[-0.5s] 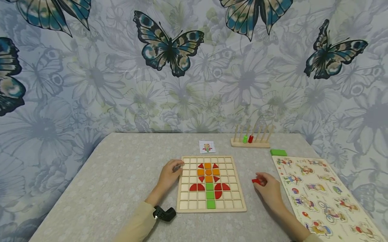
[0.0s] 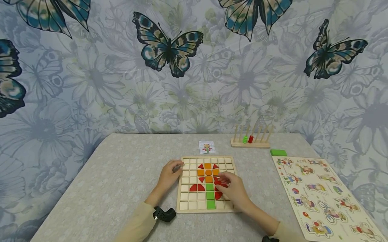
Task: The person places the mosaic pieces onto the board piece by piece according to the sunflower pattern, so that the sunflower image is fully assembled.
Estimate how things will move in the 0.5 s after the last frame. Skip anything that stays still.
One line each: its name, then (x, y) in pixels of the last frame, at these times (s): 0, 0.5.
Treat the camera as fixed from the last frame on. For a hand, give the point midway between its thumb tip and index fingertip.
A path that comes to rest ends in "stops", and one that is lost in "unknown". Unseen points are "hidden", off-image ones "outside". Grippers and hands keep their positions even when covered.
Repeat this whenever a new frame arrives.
red quarter-circle mosaic piece: (220, 182) (203, 192)
right hand: (212, 182) (194, 191)

